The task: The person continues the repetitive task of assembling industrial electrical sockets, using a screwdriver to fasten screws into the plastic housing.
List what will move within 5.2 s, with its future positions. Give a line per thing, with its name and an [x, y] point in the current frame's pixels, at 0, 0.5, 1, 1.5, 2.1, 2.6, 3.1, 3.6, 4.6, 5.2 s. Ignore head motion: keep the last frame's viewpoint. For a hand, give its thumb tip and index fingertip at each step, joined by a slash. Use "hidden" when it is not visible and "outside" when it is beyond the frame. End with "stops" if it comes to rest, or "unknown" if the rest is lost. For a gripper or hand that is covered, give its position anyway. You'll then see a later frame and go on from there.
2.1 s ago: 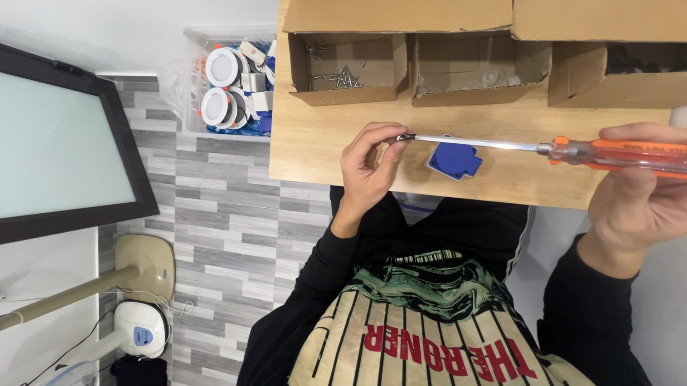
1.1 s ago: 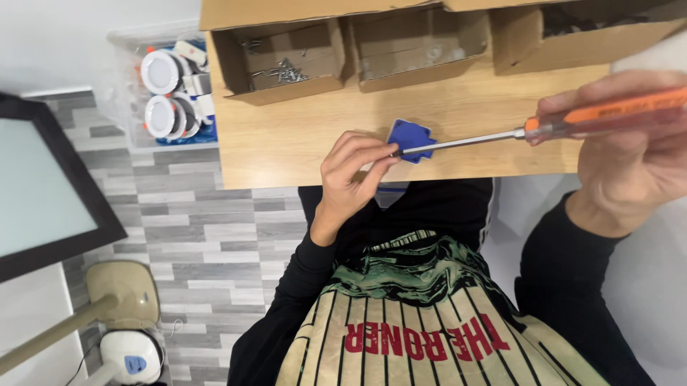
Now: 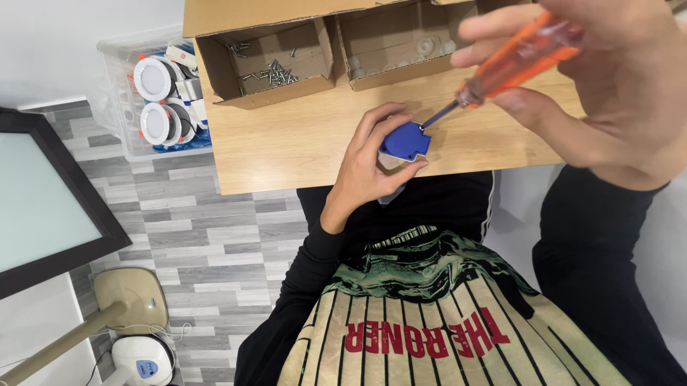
orange-handled screwdriver: [481, 87] [478, 80] [471, 88] [475, 95] [466, 96] [474, 116] [469, 100] [476, 103] [471, 109] [468, 104]
right hand: [498, 95]/outside [422, 82]/[502, 17] [452, 117]/[481, 22] [445, 93]/[483, 23] [431, 93]/[464, 38] [505, 126]/[455, 87] [408, 109]/[455, 42] [506, 116]/[460, 54] [506, 107]/[458, 83] [417, 111]/[452, 57]

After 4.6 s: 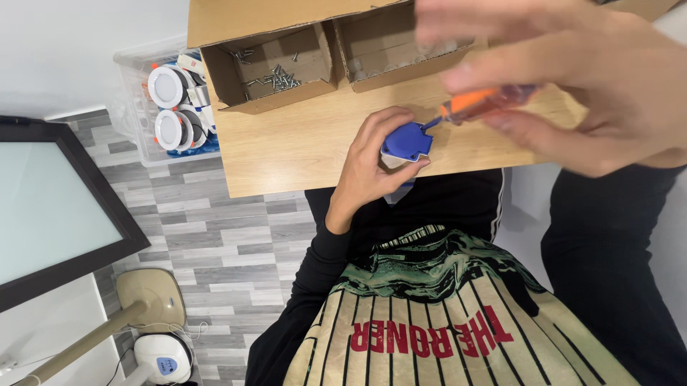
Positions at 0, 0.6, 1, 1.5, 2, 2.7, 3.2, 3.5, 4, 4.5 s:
orange-handled screwdriver: [459, 108] [460, 102] [456, 110] [457, 102] [463, 125] [455, 106] [466, 140] [463, 135] [456, 108] [497, 89]
right hand: [496, 105]/[444, 82] [410, 111]/[441, 57] [492, 111]/[440, 84] [420, 108]/[435, 61] [507, 115]/[437, 108] [429, 135]/[448, 72] [549, 99]/[453, 131] [497, 129]/[460, 121] [438, 132]/[456, 82] [505, 109]/[477, 107]

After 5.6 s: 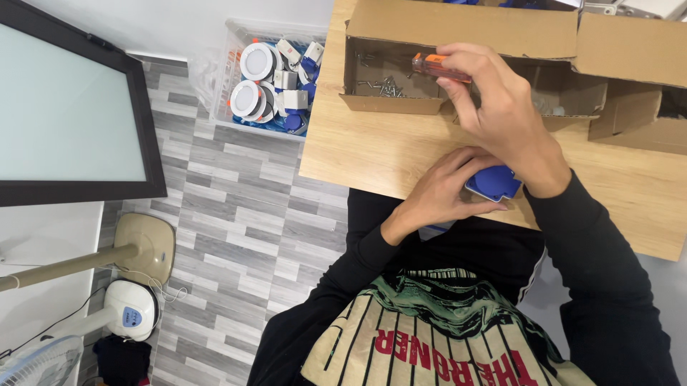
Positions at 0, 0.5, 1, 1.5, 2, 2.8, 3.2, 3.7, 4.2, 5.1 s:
orange-handled screwdriver: [427, 64] [476, 84] [552, 153] [565, 204] [569, 219] [569, 221] [581, 225] [644, 239] [627, 211] [612, 197]
small silver screw: hidden [392, 60] [418, 87] [429, 157] [433, 178] [433, 186] [444, 192] [495, 221] [506, 197] [518, 198]
left hand: [505, 207]/[503, 161] [506, 210]/[505, 162] [449, 163]/[445, 136] [427, 171]/[430, 151] [431, 181]/[435, 173] [431, 190]/[431, 184] [445, 196]/[444, 192] [478, 200]/[489, 182] [480, 200]/[503, 164] [492, 213]/[513, 175]
right hand: [446, 76]/[445, 63] [507, 102]/[524, 89] [600, 182]/[641, 180] [626, 232]/[658, 227] [637, 243]/[657, 234] [638, 241]/[653, 232] [653, 245]/[683, 228] outside outside [586, 183]/outside

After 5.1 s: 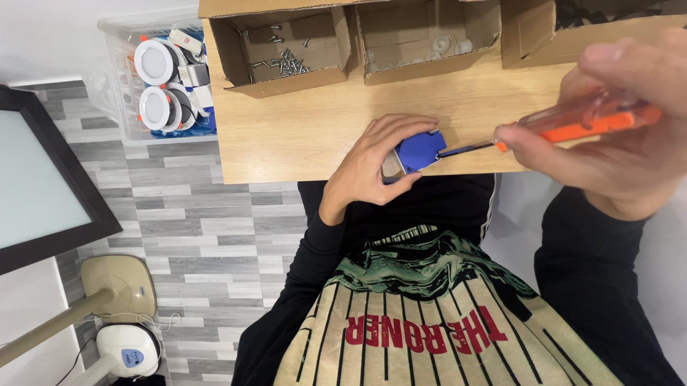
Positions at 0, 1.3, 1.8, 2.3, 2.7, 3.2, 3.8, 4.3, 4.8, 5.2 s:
orange-handled screwdriver: [526, 133] [516, 151] [508, 152] [512, 159] [502, 152] stops
right hand: [500, 123]/[594, 51] [562, 155]/[575, 129] [498, 167]/[544, 109] [564, 151]/[482, 142] [501, 174]/[535, 108] [508, 181]/[521, 144] [480, 186]/[506, 133] [540, 163]/[537, 134] [481, 181]/[517, 134] [482, 177]/[514, 131]

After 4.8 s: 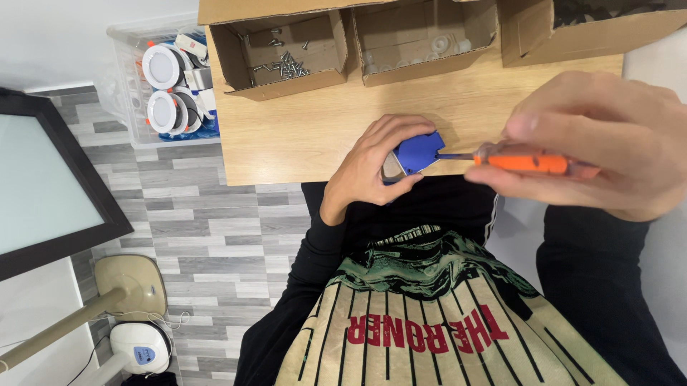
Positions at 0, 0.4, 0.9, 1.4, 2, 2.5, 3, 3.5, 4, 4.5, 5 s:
orange-handled screwdriver: [496, 157] [496, 154] [489, 160] [484, 153] [485, 159] [487, 159] [486, 166] [487, 120] [541, 60] [323, 43] [305, 42]
blue and white electrical socket: [414, 154] [414, 154] [414, 154] [416, 154] [415, 153] [415, 152] [415, 152] [413, 139] stops
small silver screw: [436, 155] [436, 155] [435, 154] [437, 155] [437, 154] [437, 154] [439, 154] [433, 137] hidden hidden hidden
left hand: [424, 174]/[432, 131] [424, 173]/[432, 131] [423, 174]/[431, 131] [426, 175]/[433, 131] [425, 174]/[433, 131] [428, 175]/[433, 131] [428, 179]/[432, 130] [429, 172]/[421, 114] [421, 176]/[414, 115] [425, 178]/[418, 117] [430, 178]/[419, 115]
right hand: [479, 180]/[514, 133] [479, 176]/[510, 130] [533, 184]/[506, 149] [444, 163]/[500, 131] [496, 178]/[504, 134] [521, 159]/[507, 155] [504, 183]/[508, 155] [485, 137]/[537, 78] [633, 37]/[607, 14] [364, 50]/[371, 25] [329, 49]/[330, 34]

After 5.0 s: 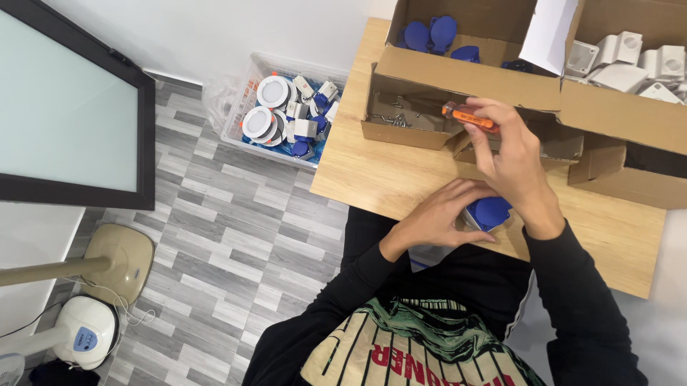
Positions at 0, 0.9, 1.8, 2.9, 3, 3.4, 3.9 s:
orange-handled screwdriver: [454, 113] [545, 215] [534, 264] [552, 299] [558, 300] [589, 312] [606, 256]
blue and white electrical socket: [487, 213] [483, 210] [483, 210] [483, 210] [483, 210] [481, 211] [474, 210]
small silver screw: hidden [432, 172] [428, 228] [442, 268] [431, 269] [473, 296] [486, 233]
left hand: [494, 244]/[502, 193] [428, 186]/[429, 166] [425, 228]/[429, 221] [434, 268]/[439, 267] [438, 272]/[450, 264] [468, 226]/[498, 214] [479, 227]/[494, 208]
right hand: [467, 123]/[476, 114] [592, 236]/[612, 233] [582, 283]/[600, 279] [607, 328]/[628, 317] [621, 329]/[655, 316] [679, 339]/outside outside/[674, 234]

